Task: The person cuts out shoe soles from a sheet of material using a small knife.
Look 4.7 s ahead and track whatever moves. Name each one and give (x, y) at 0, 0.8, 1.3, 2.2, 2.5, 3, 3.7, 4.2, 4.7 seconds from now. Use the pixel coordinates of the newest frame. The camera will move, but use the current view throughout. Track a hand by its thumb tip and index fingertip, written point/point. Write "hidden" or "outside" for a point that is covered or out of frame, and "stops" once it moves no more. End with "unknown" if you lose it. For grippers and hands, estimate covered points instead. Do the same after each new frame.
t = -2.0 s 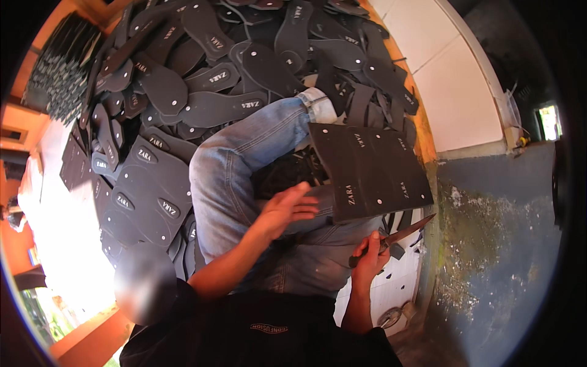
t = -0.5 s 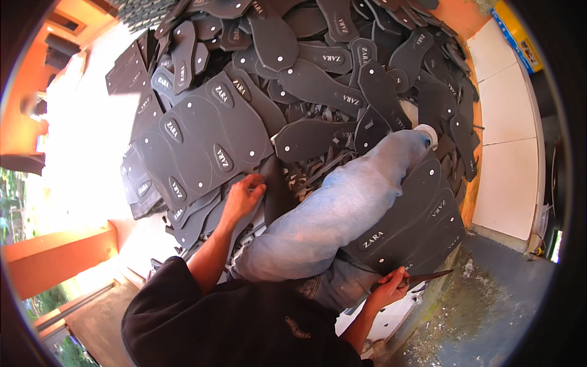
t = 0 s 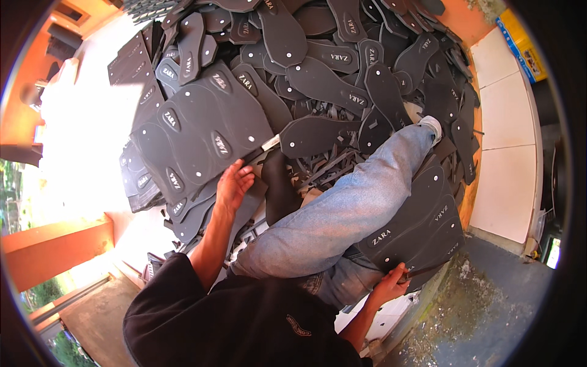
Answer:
small knife with dark round handle: (415, 273) (402, 263) (428, 226) (355, 186) (355, 181) (358, 181) (357, 190) (361, 192) (359, 199)
long knife with black handle: (255, 153) (254, 161) (261, 118) (265, 150) (293, 148) (309, 154) (292, 155) (276, 159) (279, 156)
black sheet printed with sole outlines: (415, 228) (436, 226) (489, 237) stops
left hand: (234, 162)/(240, 159) (250, 172)/(247, 159) (245, 153)/(250, 158) (264, 162)/(261, 152) (278, 172)/(277, 177) (289, 181)/(288, 186) (281, 176)/(276, 169) (281, 179)/(277, 172) (277, 179)/(273, 171)
right hand: (405, 265)/(399, 267) (397, 253)/(392, 258) (399, 237)/(403, 226) (352, 193)/(340, 202) (349, 198)/(343, 203) (352, 198)/(347, 205) (350, 200)/(337, 208) (354, 201)/(342, 209) (356, 200)/(343, 208)

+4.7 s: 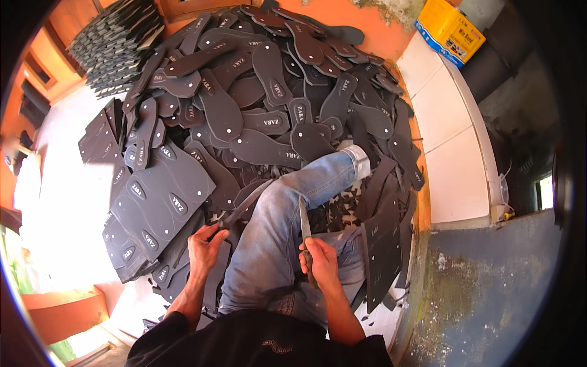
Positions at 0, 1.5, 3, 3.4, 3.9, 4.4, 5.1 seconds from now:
small knife with dark round handle: (305, 233) (402, 259) (353, 303) (333, 312) (329, 310) (326, 311) hidden
long knife with black handle: (235, 215) (210, 212) stops
black sheet printed with sole outlines: (382, 252) (382, 252) (380, 256) (385, 264) (376, 258) (364, 250) (358, 248)
left hand: (237, 233)/(233, 227) (244, 212)/(247, 205) (316, 266)/(313, 258) (323, 267)/(323, 263) (323, 265)/(323, 262) (322, 270)/(318, 265) (324, 272)/(321, 266)
right hand: (302, 234)/(295, 243) (384, 269)/(384, 259) (330, 311)/(333, 308) (324, 325)/(324, 322) (324, 327)/(324, 323) (321, 320)/(320, 320) (310, 294)/(315, 286)

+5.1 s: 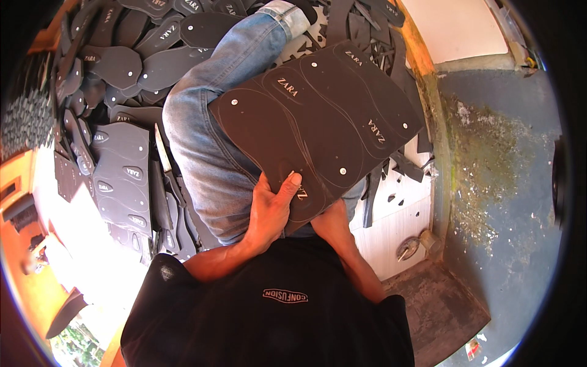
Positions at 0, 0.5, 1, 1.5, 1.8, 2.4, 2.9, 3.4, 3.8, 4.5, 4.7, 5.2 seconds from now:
small knife with dark round handle: hidden hidden hidden (264, 88) (266, 87) (312, 25) (340, 132) (381, 133) (328, 129) (310, 177) (303, 164) (306, 60)
black sheet printed with sole outlines: (316, 128) (315, 130) (310, 137) (309, 145) (347, 136) (384, 92) (384, 92) (377, 94) (346, 62) (355, 65) stops
black ZARA shoe sole: hidden hidden hidden hidden (259, 169) (231, 155) (240, 188) (252, 192) (247, 190) (241, 194) (238, 193) (254, 178)
left hand: (297, 175)/(295, 166) (296, 172)/(295, 164) (287, 178)/(289, 172) (278, 192)/(283, 181) (270, 207)/(277, 191) (244, 210)/(249, 192) (220, 117)/(225, 120) (245, 121)/(234, 121) (231, 123)/(233, 127) (233, 137)/(238, 143) (237, 144)/(239, 146) (228, 117)/(246, 124)
right hand: (305, 201)/(309, 188) (293, 185)/(299, 165) (296, 182)/(301, 159) (290, 165)/(293, 146) (287, 149)/(289, 134) (286, 55)/(283, 72) (304, 174)/(306, 180) (371, 143)/(384, 132) (306, 130)/(328, 138) (306, 179)/(316, 187) (297, 164)/(307, 173) (288, 104)/(293, 119)

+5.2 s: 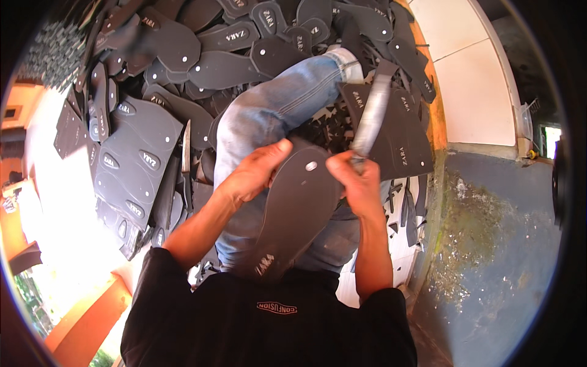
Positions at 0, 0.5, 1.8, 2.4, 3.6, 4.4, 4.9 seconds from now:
small knife with dark round handle: (369, 124) (403, 212) (372, 193) (343, 214) (330, 148) (392, 220) (372, 240)
black ZARA shoe sole: (292, 209) (340, 153) (312, 193) (285, 210) (283, 227) (337, 157) (331, 181)
left hand: (285, 147)/(295, 158) (357, 183)/(358, 173) (326, 231)/(328, 218) (281, 141)/(282, 146) (307, 177)/(297, 182) (368, 189)/(371, 185) (358, 213)/(359, 210)
right hand: (343, 156)/(340, 168) (381, 212)/(377, 226) (352, 207)/(352, 216) (319, 233)/(324, 242) (320, 169)/(325, 179) (377, 220)/(375, 236) (359, 244)/(361, 259)

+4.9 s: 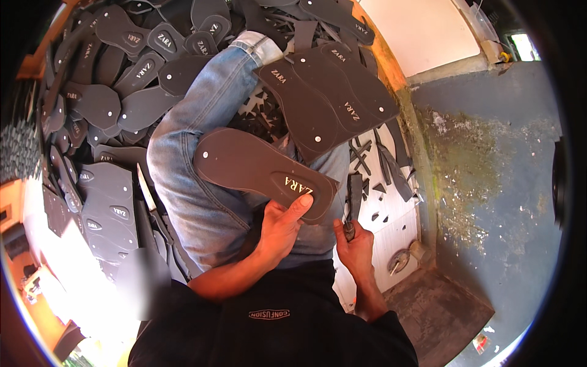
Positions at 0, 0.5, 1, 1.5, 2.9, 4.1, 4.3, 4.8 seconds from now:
small knife with dark round handle: (349, 213) (348, 185) (343, 178) (345, 171) (422, 200) (339, 231) (330, 235) (328, 238)
black sheet printed with sole outlines: (328, 97) (328, 97) (328, 97) (326, 94) (364, 165) (280, 156) (286, 164) (286, 165)
black ZARA shoe sole: (266, 172) (267, 185) hidden hidden hidden hidden hidden hidden
left hand: (306, 196)/(311, 191) (306, 230)/(308, 223) (79, 47)/(88, 40) (291, 115)/(299, 119) (313, 197)/(312, 172) (276, 208)/(274, 196) stops
right hand: (336, 222)/(345, 237) (330, 192)/(334, 192) (329, 183)/(332, 192) (330, 184)/(332, 193) (385, 191)/(381, 187) (323, 244)/(335, 255) (318, 249)/(329, 258) (318, 249)/(327, 258)

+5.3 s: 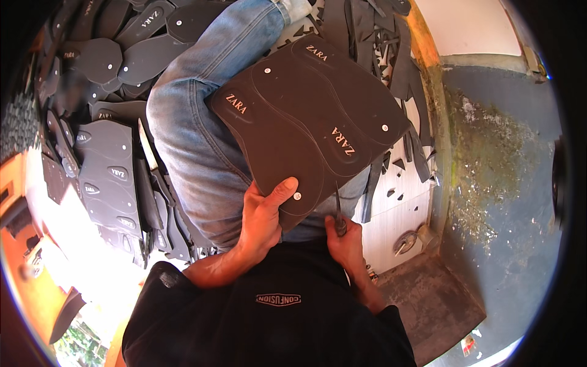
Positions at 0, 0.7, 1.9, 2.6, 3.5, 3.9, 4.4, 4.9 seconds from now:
black sheet printed with sole outlines: (307, 126) (302, 125) (300, 133) (312, 141) (297, 156) (293, 159) stops
left hand: (291, 179)/(292, 168) (290, 184)/(290, 173) (274, 195)/(278, 186) (271, 180)/(270, 160) (259, 201)/(256, 175) stops
right hand: (328, 218)/(332, 229) (328, 209)/(330, 214) (305, 190)/(308, 174) (320, 199)/(321, 178) (323, 215)/(324, 194) (315, 205)/(318, 185) (303, 188)/(307, 174) (292, 176)/(297, 169)

